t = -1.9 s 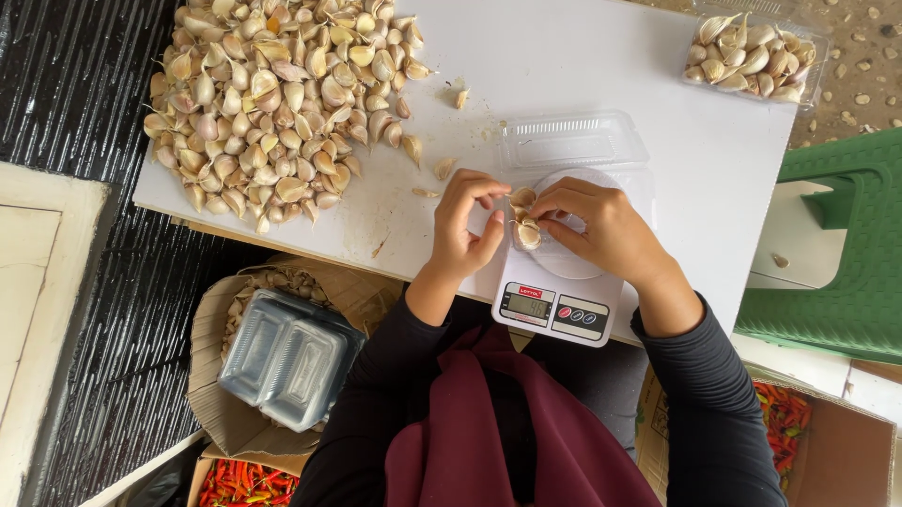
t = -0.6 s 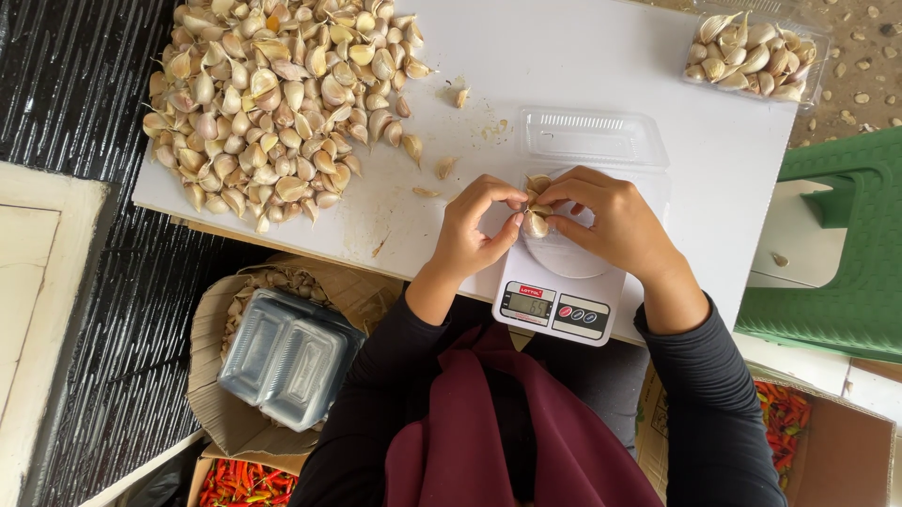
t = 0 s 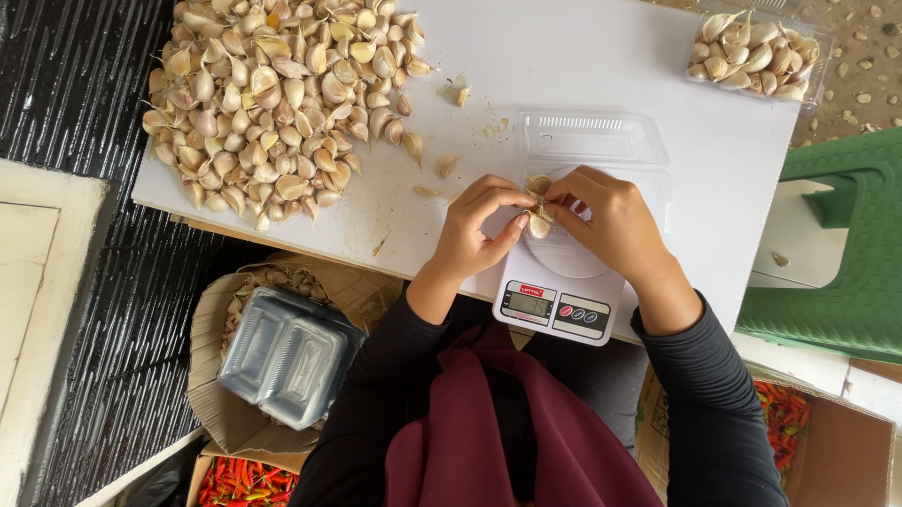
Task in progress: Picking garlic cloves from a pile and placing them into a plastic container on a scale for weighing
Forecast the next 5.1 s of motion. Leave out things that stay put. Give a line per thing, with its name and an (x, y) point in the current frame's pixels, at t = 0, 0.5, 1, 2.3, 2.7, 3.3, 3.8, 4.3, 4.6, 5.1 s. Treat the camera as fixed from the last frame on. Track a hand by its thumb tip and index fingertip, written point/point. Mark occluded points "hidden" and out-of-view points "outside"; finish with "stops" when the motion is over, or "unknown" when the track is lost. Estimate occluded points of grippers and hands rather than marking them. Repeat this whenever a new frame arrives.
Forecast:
plump garlic clove: hidden hidden hidden hidden hidden (479, 168) (501, 161) (508, 162) (511, 124) (592, 143)
pointed beige garlic clove: hidden hidden hidden hidden hidden (497, 141) (604, 218) (606, 194) (617, 190) (640, 189)
pale garlic clove: hidden hidden hidden hidden hidden hidden (623, 199) (629, 176) (639, 168) (661, 163)
left hand: (528, 211)/(534, 201) (521, 211)/(528, 197) (515, 205)/(525, 197) (408, 190)/(398, 180) (412, 185)/(402, 178) (455, 185)/(448, 171) (493, 185)/(501, 152) (505, 179)/(503, 162) (523, 139)/(511, 114) (604, 165)/(614, 135)
right hand: (552, 205)/(550, 200) (558, 213)/(553, 205) (556, 211)/(555, 201) (410, 149)/(368, 87) (456, 163)/(433, 147) (486, 155)/(482, 139) (609, 228)/(592, 210) (621, 201)/(603, 181) (627, 189)/(615, 174) (642, 184)/(643, 174)

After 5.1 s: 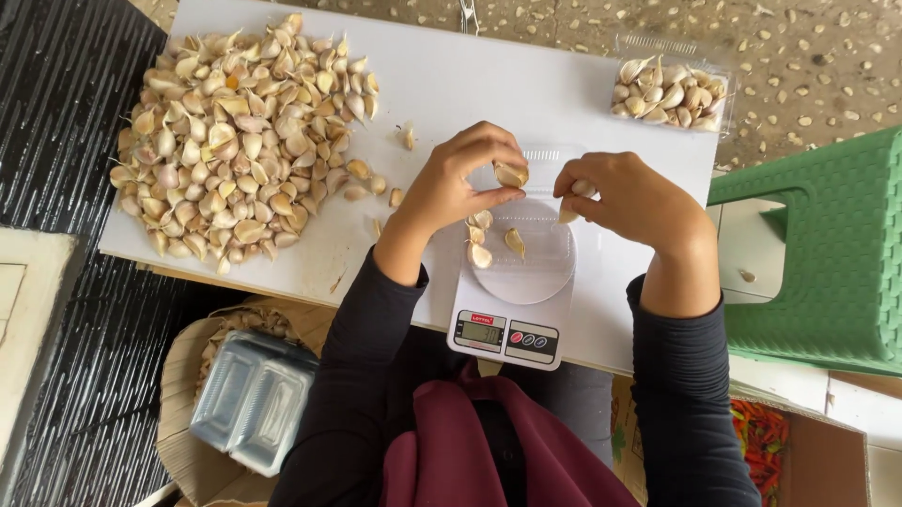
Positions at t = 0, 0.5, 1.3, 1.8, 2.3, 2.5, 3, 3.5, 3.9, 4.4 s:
plump garlic clove: (510, 173) (511, 174) (513, 199) (517, 196) (516, 206) (515, 208) (503, 223) (495, 234) (495, 234) (503, 222)
pointed beige garlic clove: (568, 213) (560, 211) (552, 202) hidden hidden hidden (542, 209) (528, 214) hidden hidden
pale garlic clove: (584, 187) (575, 191) (570, 181) (568, 177) hidden hidden hidden (531, 200) (534, 195) hidden
left hand: (525, 192)/(527, 164) (523, 192)/(519, 157) (519, 226)/(526, 181) (523, 223)/(520, 183) (521, 230)/(517, 193) (520, 224)/(513, 196) (518, 217)/(508, 192) (484, 177)/(491, 159) (483, 195)/(493, 154) (513, 225)/(512, 199)
right hand: (568, 208)/(570, 199) (563, 218)/(558, 207) (551, 212)/(555, 193) (543, 194)/(539, 187) (539, 204)/(541, 201) (535, 207)/(537, 202) (529, 218)/(531, 217) (514, 226)/(514, 223) (512, 220)/(516, 216) (518, 210)/(524, 208)

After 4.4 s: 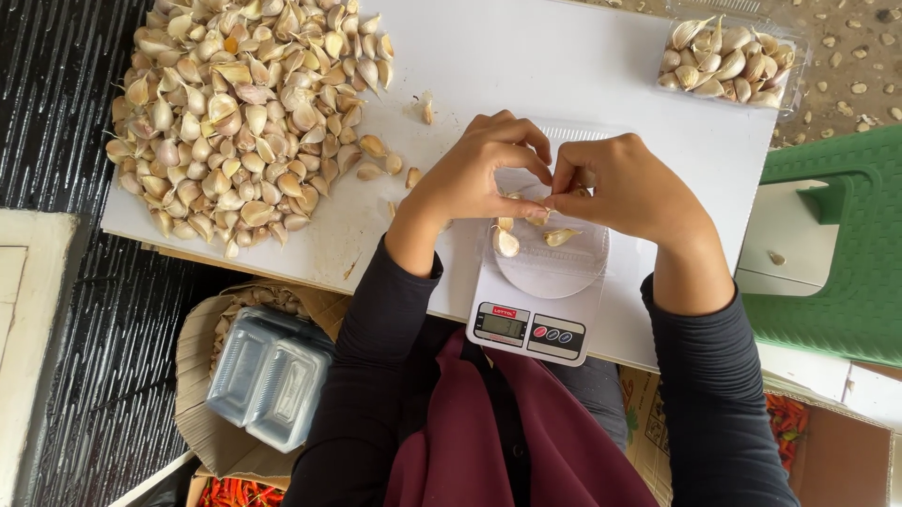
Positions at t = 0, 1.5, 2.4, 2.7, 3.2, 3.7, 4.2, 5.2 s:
slender yellowish garlic clove: (560, 237) (560, 237) (560, 237) (559, 237) (537, 216) (515, 223) (516, 222) hidden
plump garlic clove: (537, 214) (536, 215) (527, 226) (528, 231) (527, 232) (527, 232) (527, 232) hidden
pale garlic clove: hidden (588, 193) hidden hidden (597, 205) (600, 194) (603, 182) (535, 249)
left hand: (547, 217)/(548, 189) (549, 216)/(549, 198) (534, 218)/(532, 215) (532, 225)/(531, 219) (534, 197)/(534, 204) (534, 193)/(529, 193) (540, 211)/(529, 196) (547, 211)/(537, 194)
right hand: (555, 201)/(561, 199) (563, 220)/(564, 208) (587, 237)/(584, 224) (579, 231)/(583, 230) (561, 214)/(569, 219) (537, 218)/(541, 217) (607, 188)/(581, 191) (566, 260)/(555, 246)

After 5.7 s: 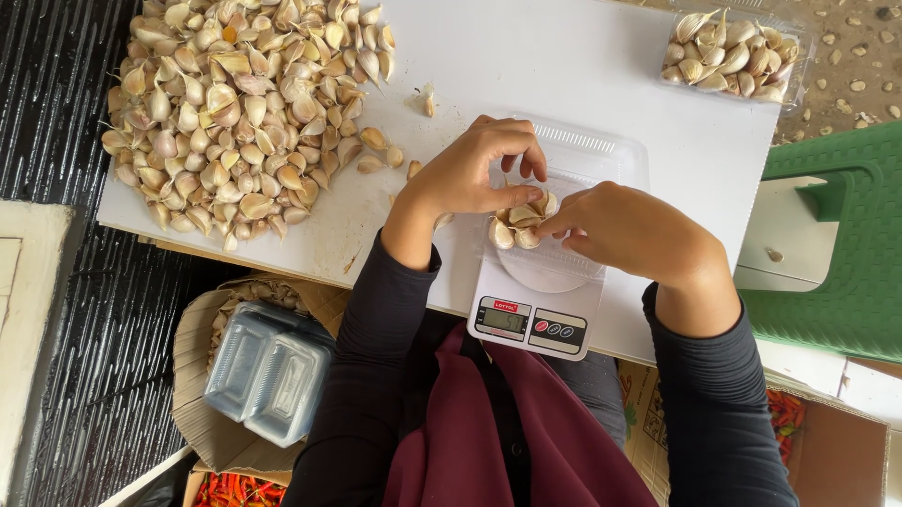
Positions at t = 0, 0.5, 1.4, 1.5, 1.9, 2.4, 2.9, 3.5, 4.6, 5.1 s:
long yellowish garlic clove: hidden hidden (418, 186) (418, 186) hidden hidden hidden hidden (581, 236) (607, 243)
left hand: (549, 203)/(540, 185) (531, 151)/(533, 150) (457, 236)/(458, 219) (439, 235)/(426, 208) (433, 230)/(422, 196) (427, 226)/(423, 214) (414, 226)/(406, 211) (414, 222)/(416, 212) (423, 232)/(439, 221) (451, 237)/(443, 237)
right hand: (567, 247)/(541, 241) (581, 232)/(568, 202) (551, 257)/(540, 251) (534, 253)/(522, 245) (466, 214)/(436, 182) (450, 225)/(426, 180) (450, 200)/(427, 166) (439, 198)/(430, 179) (564, 256)/(561, 233) (581, 255)/(591, 241)

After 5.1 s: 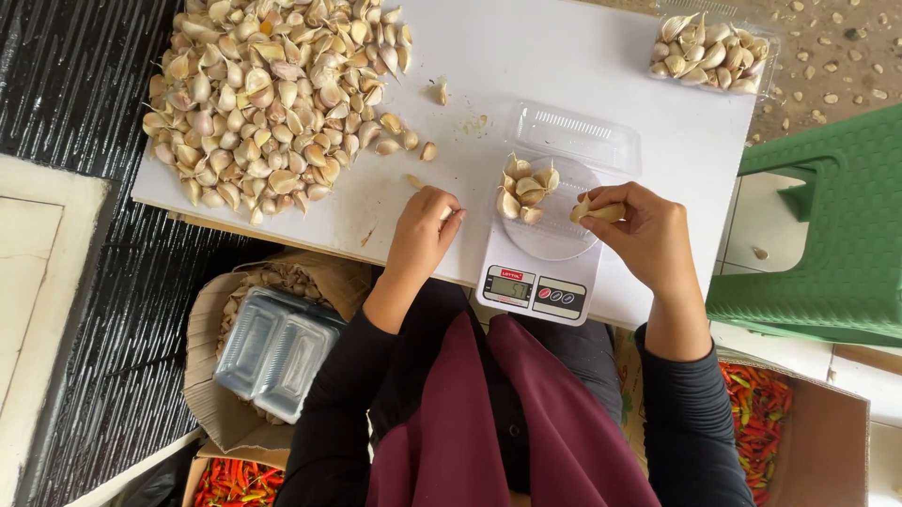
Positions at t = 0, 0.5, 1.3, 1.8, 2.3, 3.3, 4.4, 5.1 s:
long yellowish garlic clove: (606, 211) (586, 214) (555, 209) (566, 202) (598, 205) (574, 184) (566, 180) (566, 180)
small pinkish garlic clove: hidden hidden hidden hidden hidden hidden (496, 223) (586, 194)
cream curved garlic clove: (444, 211) (469, 210) (471, 222) (464, 222) (458, 215) (468, 220) hidden (479, 224)
left hand: (464, 211)/(456, 211) (491, 209)/(489, 210) (492, 226)/(492, 225) (487, 223)/(484, 220) (480, 216)/(472, 208) (490, 224)/(483, 213) (484, 212)/(498, 217) (481, 235)/(488, 213)
right hand: (582, 221)/(592, 208) (570, 223)/(579, 210) (548, 209)/(546, 212) (552, 206)/(552, 202) (597, 210)/(589, 192) (573, 184)/(582, 175) (491, 262)/(487, 250) (588, 203)/(591, 189)

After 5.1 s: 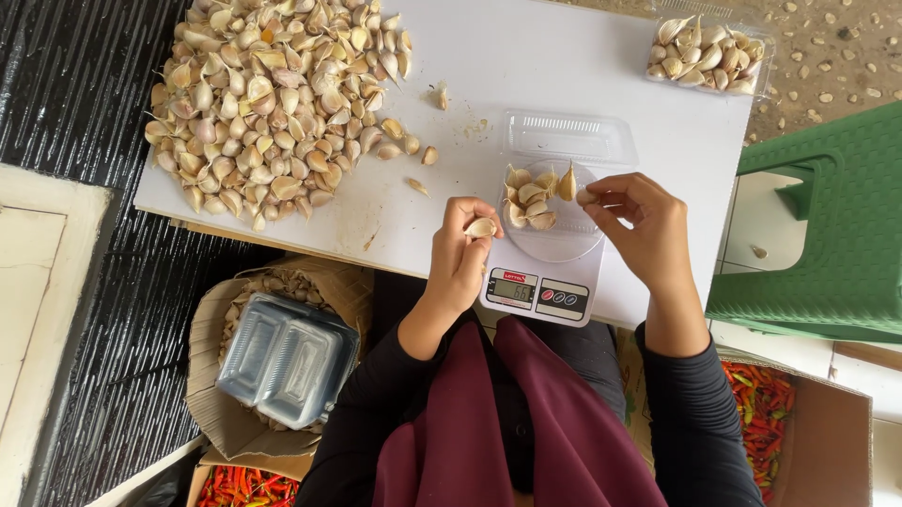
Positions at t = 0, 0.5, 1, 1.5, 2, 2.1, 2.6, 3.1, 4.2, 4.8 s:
small pinkish garlic clove: (586, 197) (570, 216) (567, 213) (563, 210) (558, 208) (557, 206) (554, 208) hidden hidden hidden
cream curved garlic clove: (481, 228) (479, 227) (482, 228) (480, 229) (485, 229) (485, 229) (495, 230) (525, 241) (563, 202) (560, 201)
ivory garlic clove: hidden hidden hidden hidden hidden hidden hidden hidden (458, 220) (497, 235)
left hand: (483, 239)/(489, 217) (481, 244)/(488, 222) (483, 243)/(490, 221) (480, 245)/(492, 223) (485, 244)/(502, 223) (485, 245)/(501, 224) (498, 243)/(506, 224) (539, 251)/(526, 241) (480, 215)/(453, 176) (502, 245)/(495, 198)
right hand: (589, 207)/(591, 192) (568, 193)/(570, 181) (575, 222)/(575, 205) (573, 221)/(577, 204) (569, 213)/(572, 204) (567, 213)/(567, 203) (563, 209)/(557, 202) (530, 251)/(527, 234) (573, 210)/(571, 196) (546, 238)/(544, 217)

